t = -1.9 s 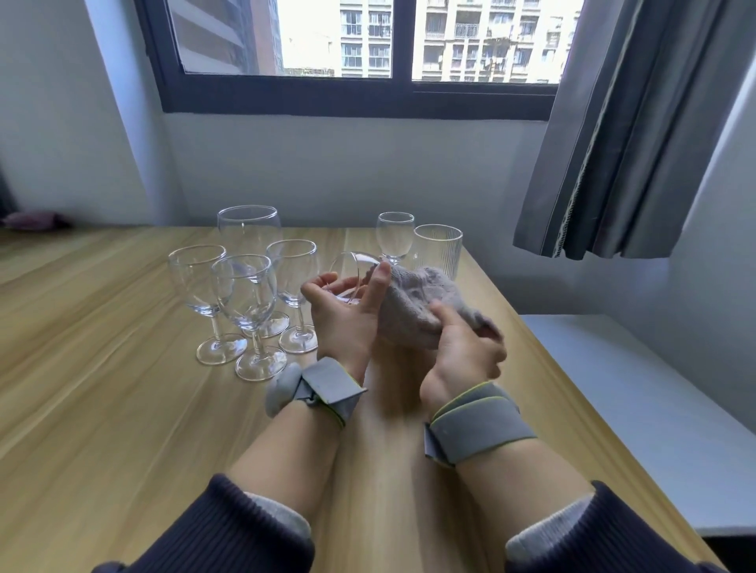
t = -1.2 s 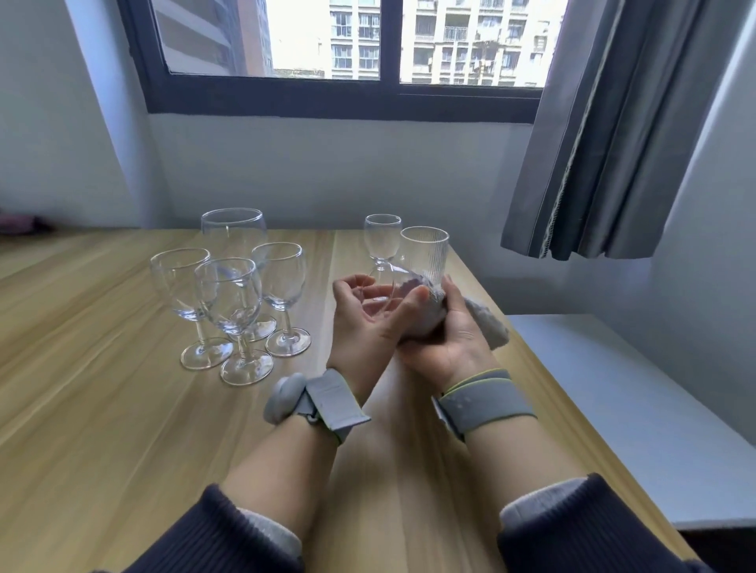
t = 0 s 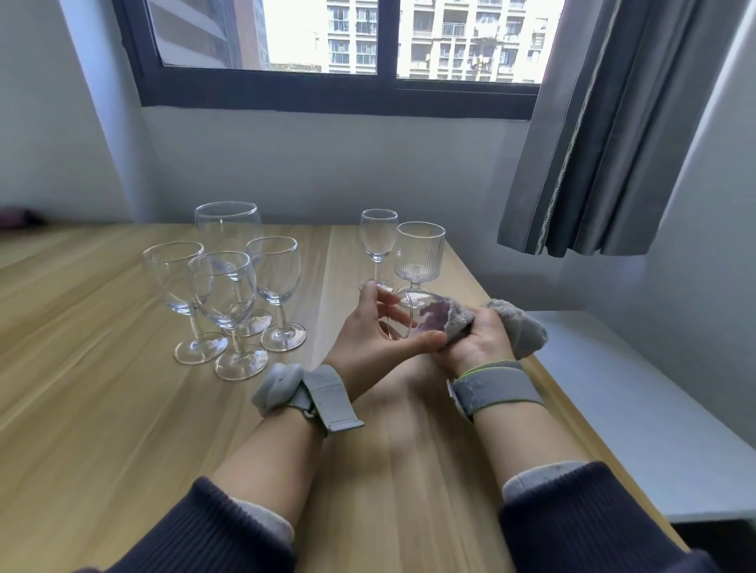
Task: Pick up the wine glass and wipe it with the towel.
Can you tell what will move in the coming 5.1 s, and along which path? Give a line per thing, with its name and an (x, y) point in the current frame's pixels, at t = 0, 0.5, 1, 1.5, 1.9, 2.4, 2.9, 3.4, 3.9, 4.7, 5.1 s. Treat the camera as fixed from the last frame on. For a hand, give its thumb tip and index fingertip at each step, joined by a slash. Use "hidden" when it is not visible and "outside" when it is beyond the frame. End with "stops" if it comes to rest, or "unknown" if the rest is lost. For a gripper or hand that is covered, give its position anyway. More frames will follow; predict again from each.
clear wine glass: (428, 315) (416, 330) (441, 318) (439, 320) (436, 322) (442, 321) (443, 325) (432, 322) (409, 326) (415, 321) (394, 323)
gray and purple towel: (470, 319) (475, 312) (484, 313) (482, 317) (478, 318) (482, 319) (481, 318) (477, 307) (476, 299) (472, 306) (452, 292)
left hand: (449, 336)/(402, 302) (416, 301)/(406, 333) (444, 334)/(419, 296) (426, 292)/(411, 311) (417, 302)/(418, 316) (432, 351)/(434, 289) (432, 333)/(427, 306) (434, 335)/(425, 299) (414, 303)/(423, 312) (416, 326)/(403, 297) (376, 287)/(384, 317)
right hand: (442, 312)/(425, 300) (466, 280)/(457, 287) (468, 281)/(464, 289) (470, 285)/(478, 294) (464, 288)/(459, 292) (469, 294)/(469, 298) (466, 289)/(463, 294) (455, 278)/(450, 287) (418, 278)/(417, 283) (441, 285)/(411, 296) (419, 273)/(417, 293)

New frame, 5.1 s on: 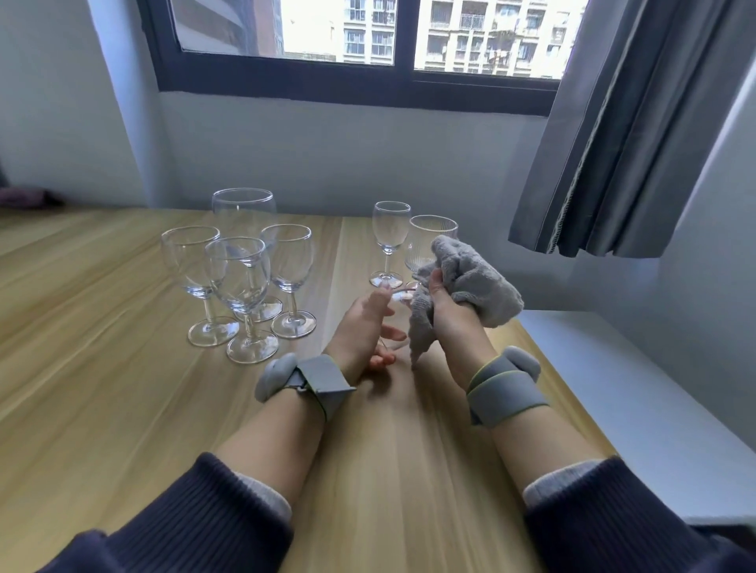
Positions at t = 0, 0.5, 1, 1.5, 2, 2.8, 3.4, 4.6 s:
clear wine glass: (404, 314) (382, 306) (381, 306) (379, 304) (396, 313) (387, 324) (389, 316) (398, 317)
gray and purple towel: (463, 286) (429, 303) (452, 294) (433, 297) (443, 311) (430, 315) (429, 294) (435, 323)
left hand: (387, 278)/(395, 307) (354, 274)/(360, 300) (348, 272)/(356, 294) (348, 272)/(355, 296) (378, 272)/(378, 300) (371, 292)/(378, 325) (358, 284)/(372, 314) (368, 276)/(377, 306)
right hand: (431, 265)/(427, 285) (409, 294)/(407, 305) (466, 272)/(552, 276) (459, 285)/(530, 262) (442, 275)/(433, 282) (436, 283)/(438, 294) (438, 264)/(446, 282) (438, 291)/(429, 270)

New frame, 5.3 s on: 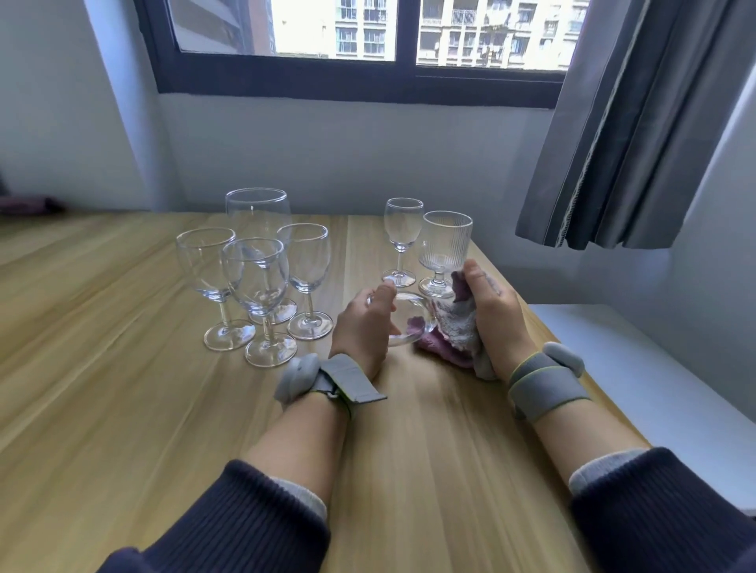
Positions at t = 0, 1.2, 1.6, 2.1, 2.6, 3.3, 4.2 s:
clear wine glass: (418, 318) (411, 324) (412, 321) (410, 313) (410, 314) (413, 302) (411, 307)
gray and purple towel: (457, 326) (449, 324) (452, 327) (452, 342) (449, 314) (452, 337) (454, 325)
left hand: (392, 281)/(397, 309) (378, 293)/(389, 326) (379, 283)/(390, 316) (381, 275)/(387, 295) (370, 284)/(386, 313) (383, 268)/(385, 268) (376, 271)/(388, 293)
right hand: (458, 256)/(442, 285) (456, 269)/(450, 289) (449, 276)/(443, 297) (443, 293)/(439, 301) (460, 267)/(452, 285) (453, 279)/(444, 290) (460, 261)/(441, 282)

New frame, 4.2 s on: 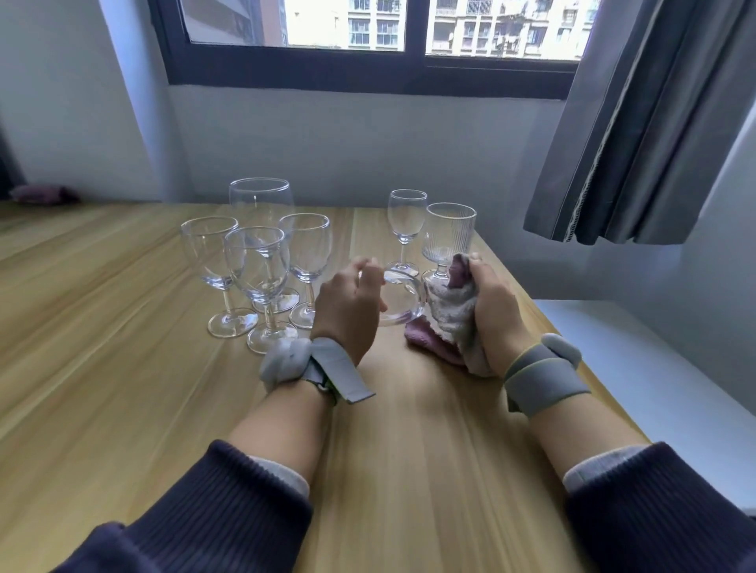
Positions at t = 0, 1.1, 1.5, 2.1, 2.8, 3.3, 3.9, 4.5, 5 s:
clear wine glass: (411, 298) (420, 299) (422, 297) (420, 295) (368, 284) (371, 283) (363, 266) (358, 262) (338, 248)
gray and purple towel: (454, 317) (467, 333) (467, 330) (483, 315) (481, 319) (477, 321) (469, 320) (464, 321) (461, 322)
left hand: (376, 260)/(389, 283) (380, 259)/(389, 283) (377, 258)/(395, 288) (388, 250)/(395, 275) (396, 237)/(367, 215) (410, 269)/(361, 228) (384, 304)/(351, 282) (406, 316)/(403, 306) (389, 309)/(376, 287)
right hand: (462, 252)/(442, 273) (477, 285)/(465, 289) (485, 260)/(470, 281) (527, 242)/(504, 291) (506, 251)/(485, 283) (499, 255)/(481, 288) (490, 259)/(481, 291) (481, 258)/(478, 292) (478, 260)/(478, 294)

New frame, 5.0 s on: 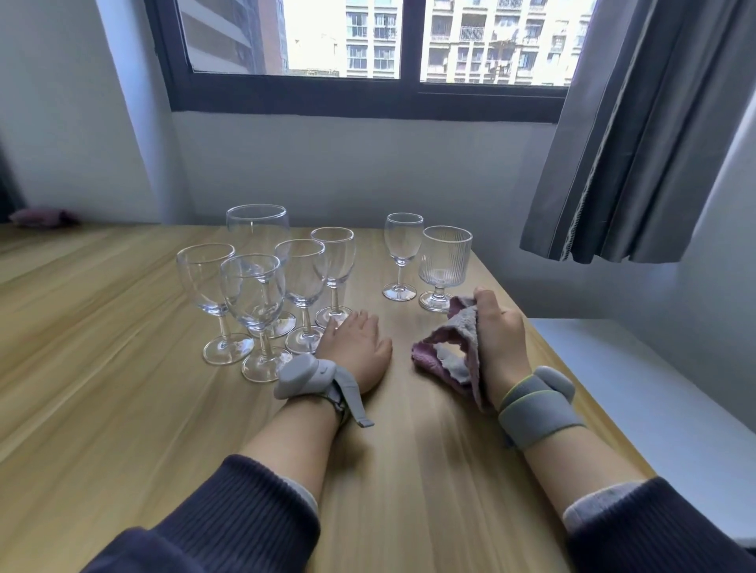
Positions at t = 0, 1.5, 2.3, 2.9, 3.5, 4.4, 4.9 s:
gray and purple towel: (458, 347) (473, 348) (454, 362) (460, 358) (453, 347) (479, 318) (441, 313)
clear wine glass: (402, 254) (402, 262) (384, 291) (394, 293) (399, 294) (406, 299) (405, 307)
left hand: (386, 333)/(373, 310) (411, 320)/(411, 300) (395, 322)/(373, 313) (384, 313)/(390, 322) (378, 310)/(378, 314) (385, 310)/(384, 312) (386, 311)/(386, 311)
right hand: (474, 284)/(474, 319) (494, 292)/(477, 318) (440, 313)/(449, 302) (467, 296)/(460, 322) (440, 320)/(456, 344) (535, 272)/(514, 284) (466, 274)/(453, 270)

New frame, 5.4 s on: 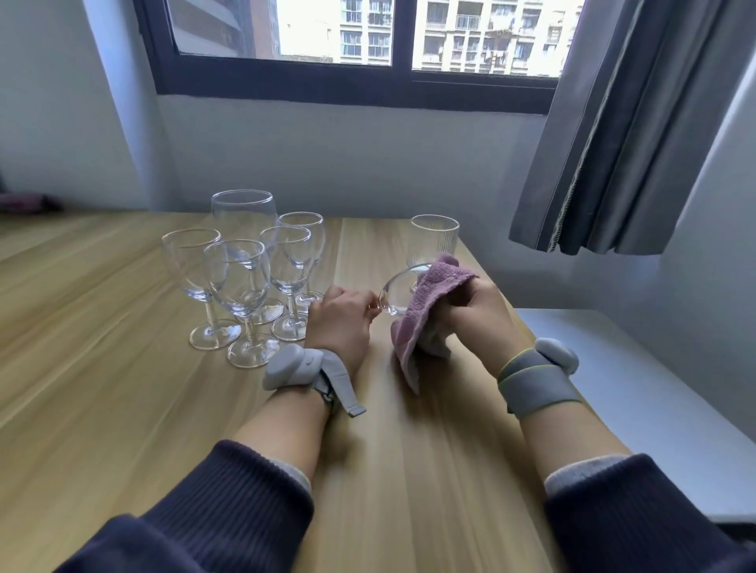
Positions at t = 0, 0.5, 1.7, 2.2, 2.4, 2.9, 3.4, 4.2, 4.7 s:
gray and purple towel: (428, 310) (422, 306) (425, 300) (435, 317) (434, 312) (433, 286) (437, 318) (442, 292) (428, 315)
clear wine glass: (396, 299) (398, 299) (388, 322) (397, 316) (393, 318) (388, 320) (397, 313) (393, 312) (391, 310)
left hand: (375, 300)/(376, 298) (388, 294)/(384, 296) (361, 287)/(367, 314) (386, 274)/(380, 286) (378, 282)/(373, 300) (373, 309)/(372, 319) (386, 276)/(382, 286) (378, 302)/(381, 312) (370, 283)/(368, 297)
right hand: (431, 305)/(428, 290) (413, 317)/(415, 294) (447, 259)/(441, 293) (452, 292)/(441, 300) (459, 287)/(448, 294) (459, 254)/(460, 300) (460, 293)/(452, 297) (479, 266)/(468, 292) (439, 280)/(434, 292)

